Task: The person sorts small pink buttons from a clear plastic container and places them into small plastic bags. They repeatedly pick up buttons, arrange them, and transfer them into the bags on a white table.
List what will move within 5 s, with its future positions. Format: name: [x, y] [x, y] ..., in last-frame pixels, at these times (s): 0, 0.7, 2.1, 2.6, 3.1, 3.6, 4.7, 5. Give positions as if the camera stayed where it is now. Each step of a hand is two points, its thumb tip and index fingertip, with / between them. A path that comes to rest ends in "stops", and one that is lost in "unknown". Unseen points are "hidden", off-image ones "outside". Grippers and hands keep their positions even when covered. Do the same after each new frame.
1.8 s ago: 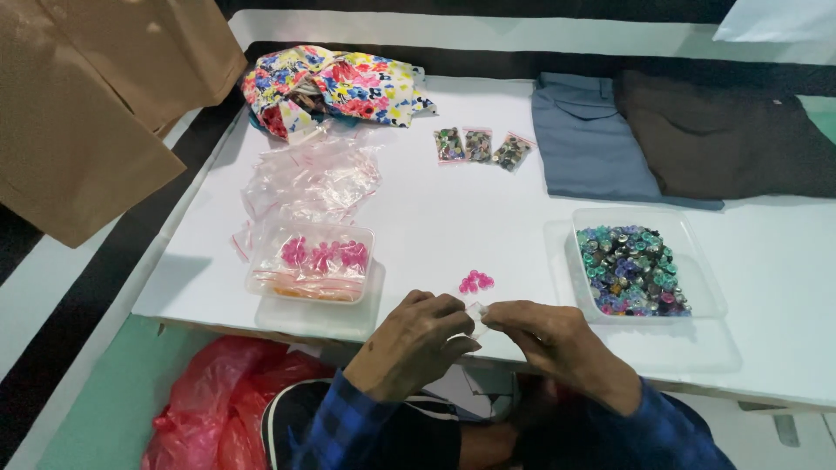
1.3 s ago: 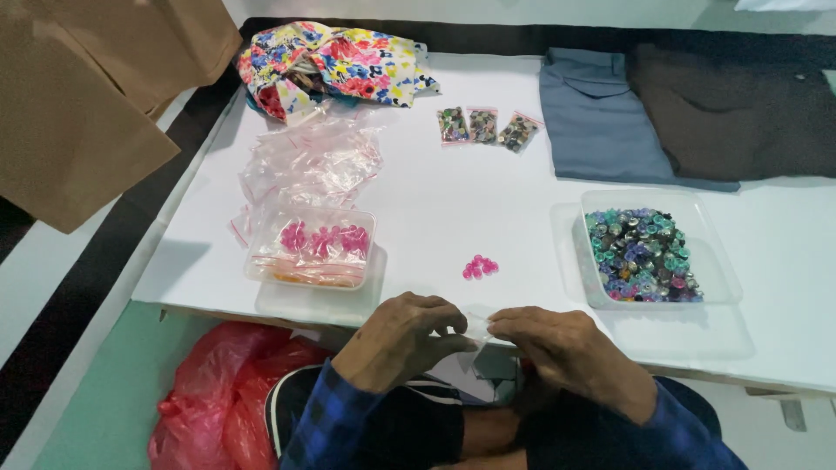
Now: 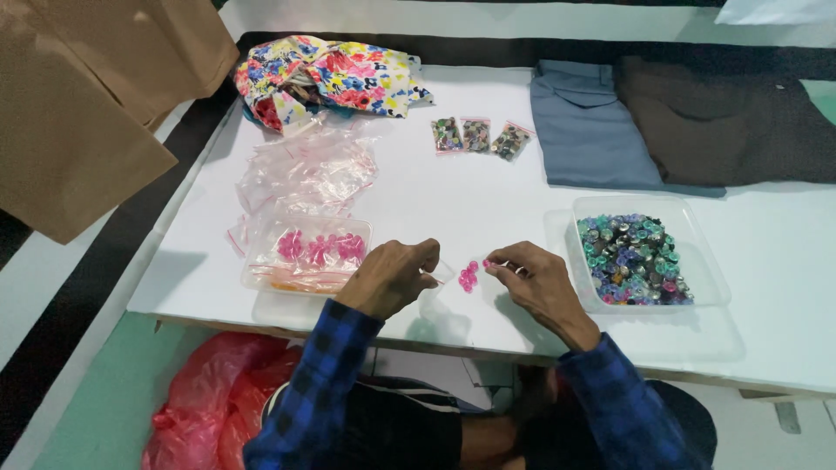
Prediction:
small clear zip bag: [438, 277] [432, 289] [429, 282] [420, 271] [428, 270] [430, 275] [433, 277] [445, 274]
bunch of pink buttons: [470, 274] [454, 277] [459, 282] [459, 282] [459, 282] [438, 263] [433, 277] [444, 296]
left hand: [431, 285]/[429, 269] [432, 283]/[433, 269] [436, 274]/[430, 257] [423, 271]/[415, 254] [425, 272]/[421, 255] stops
right hand: [489, 268]/[488, 258] [452, 270]/[446, 263] [455, 258]/[447, 247] [476, 267]/[467, 255] [484, 275]/[479, 273] [440, 260]/[427, 237] [450, 264]/[428, 243] [443, 285]/[445, 225]

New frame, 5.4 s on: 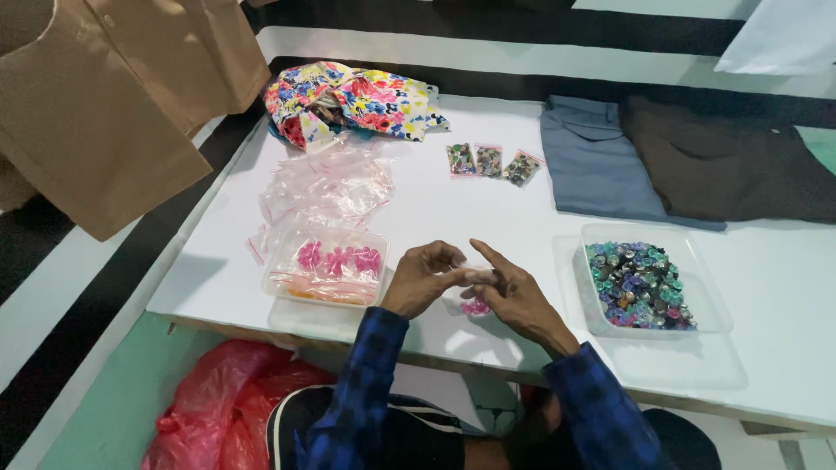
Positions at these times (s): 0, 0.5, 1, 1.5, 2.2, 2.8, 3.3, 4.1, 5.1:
small clear zip bag: [474, 291] [466, 275] [467, 271] [472, 264] [338, 265] [322, 259] [324, 259] [347, 263] [347, 263]
bunch of pink buttons: [474, 307] [473, 289] [478, 272] [483, 254] [334, 252] [320, 248] [323, 250] [352, 251] [352, 251]
left hand: [474, 276]/[464, 263] [450, 249]/[443, 253] [447, 248]/[443, 242] [445, 263]/[442, 260] [329, 279]/[304, 271] [335, 286]/[324, 281] [338, 291]/[327, 278] [630, 309]/[632, 298] [624, 294]/[628, 294]
right hand: [481, 293]/[469, 238] [473, 280]/[475, 253] [475, 268]/[476, 257] [490, 263]/[492, 251] [346, 239]/[336, 232] [335, 273]/[330, 258] [339, 270]/[331, 256] [666, 286]/[654, 286] [658, 294]/[646, 294]

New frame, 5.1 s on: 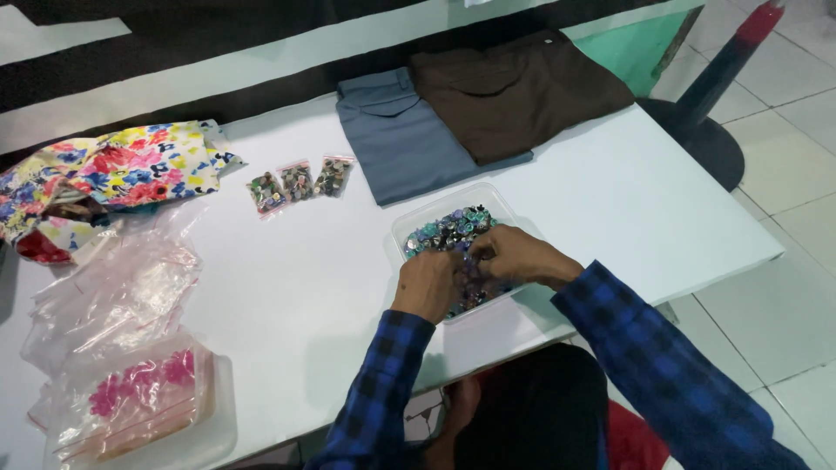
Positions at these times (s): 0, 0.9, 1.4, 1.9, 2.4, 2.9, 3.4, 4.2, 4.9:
left hand: [455, 277]/[462, 273] [456, 257]/[461, 248] [457, 260]/[463, 245] [467, 253]/[465, 243] [468, 263]/[464, 238] [448, 262]/[462, 253] [444, 276]/[450, 279] [442, 279]/[455, 268] [443, 268]/[454, 263]
right hand: [476, 271]/[471, 271] [466, 253]/[461, 237] [465, 251]/[463, 243] [465, 235]/[454, 244] [471, 244]/[463, 241] [473, 251]/[465, 234] [466, 253]/[461, 246] [485, 256]/[477, 244] [476, 247]/[474, 237]

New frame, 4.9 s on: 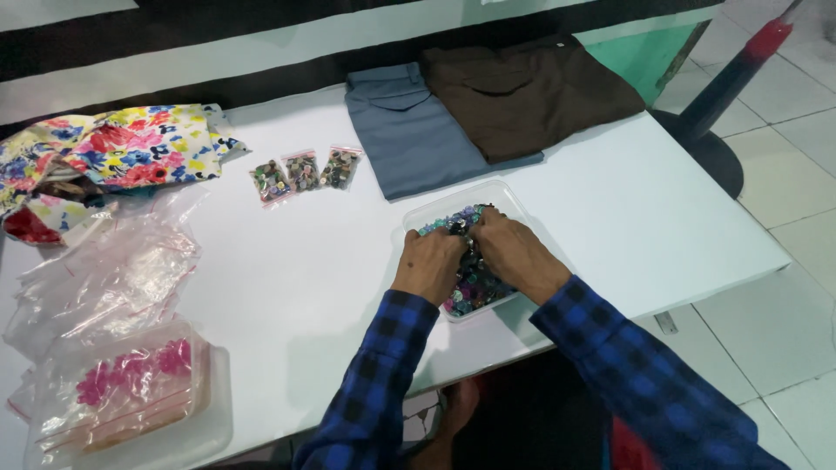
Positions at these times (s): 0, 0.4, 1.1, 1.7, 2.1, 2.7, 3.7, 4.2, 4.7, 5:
few pink buttons: hidden hidden [483, 239] [479, 242] [478, 240] [417, 274] [343, 317] [337, 314] [340, 318] [333, 321]
left hand: [448, 259]/[459, 254] [459, 246]/[464, 237] [481, 249]/[476, 238] [479, 246]/[479, 232] [474, 247]/[482, 238] [409, 284]/[406, 280] [332, 337]/[317, 312] [326, 334]/[322, 311] [321, 328]/[311, 312] [440, 307]/[438, 298]
right hand: [483, 239]/[480, 230] [483, 244]/[479, 230] [486, 253]/[472, 219] [483, 243]/[474, 237] [483, 241]/[471, 234] [415, 277]/[402, 264] [335, 337]/[329, 307] [337, 332]/[327, 310] [332, 338]/[320, 313] [468, 264]/[455, 256]

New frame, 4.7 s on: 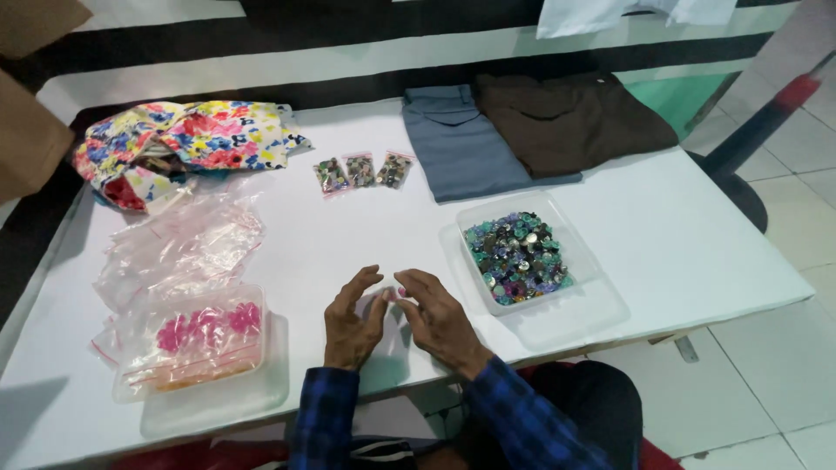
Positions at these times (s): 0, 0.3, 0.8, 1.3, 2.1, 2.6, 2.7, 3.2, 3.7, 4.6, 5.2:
left hand: [387, 293]/[381, 277] [498, 282]/[498, 273] [500, 307]/[492, 308] [491, 268]/[498, 258] [496, 260]/[499, 254] [497, 258]/[502, 251] [500, 256]/[503, 239] [500, 264]/[503, 242] [509, 264]/[507, 250] [498, 252]/[498, 248] [496, 249]/[498, 244]
right hand: [400, 300]/[393, 277] [521, 250]/[508, 244] [525, 269]/[522, 263] [526, 248]/[514, 220] [529, 273]/[530, 267] [508, 260]/[506, 259] [507, 253]/[506, 250] [519, 259]/[505, 241] [510, 252]/[500, 240] [522, 233]/[517, 248] [548, 270]/[547, 261]

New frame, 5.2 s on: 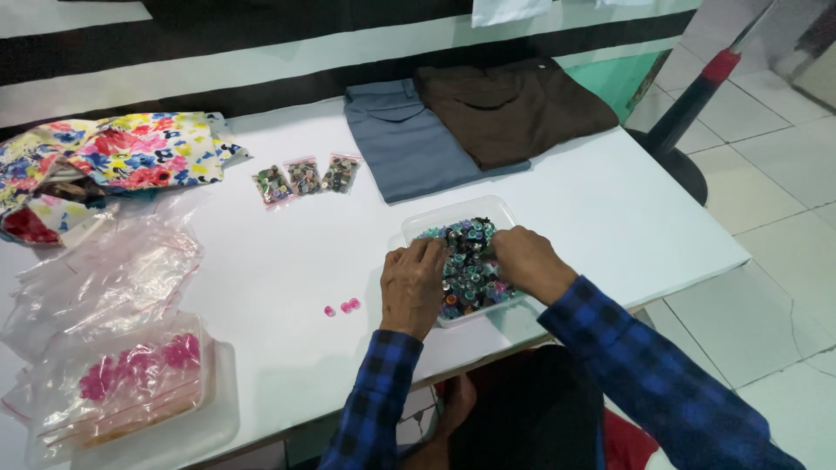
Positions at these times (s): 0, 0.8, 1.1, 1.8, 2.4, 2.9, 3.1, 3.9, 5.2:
small pink button: hidden hidden [454, 261] [453, 253] [327, 337] [332, 327] [333, 328] [339, 333] [339, 333]
left hand: [446, 254]/[448, 249] [456, 268]/[459, 259] [454, 270]/[454, 262] [454, 257]/[454, 251] [328, 339]/[325, 334] [342, 337]/[334, 318] [339, 336]/[319, 307] [353, 324]/[344, 307] [455, 283]/[460, 281]
right hand: [504, 268]/[502, 258] [462, 258]/[461, 256] [492, 266]/[488, 263] [482, 253]/[474, 238] [357, 342]/[353, 334] [357, 333]/[360, 303] [354, 329]/[356, 300] [417, 322]/[410, 299] [483, 292]/[482, 288]

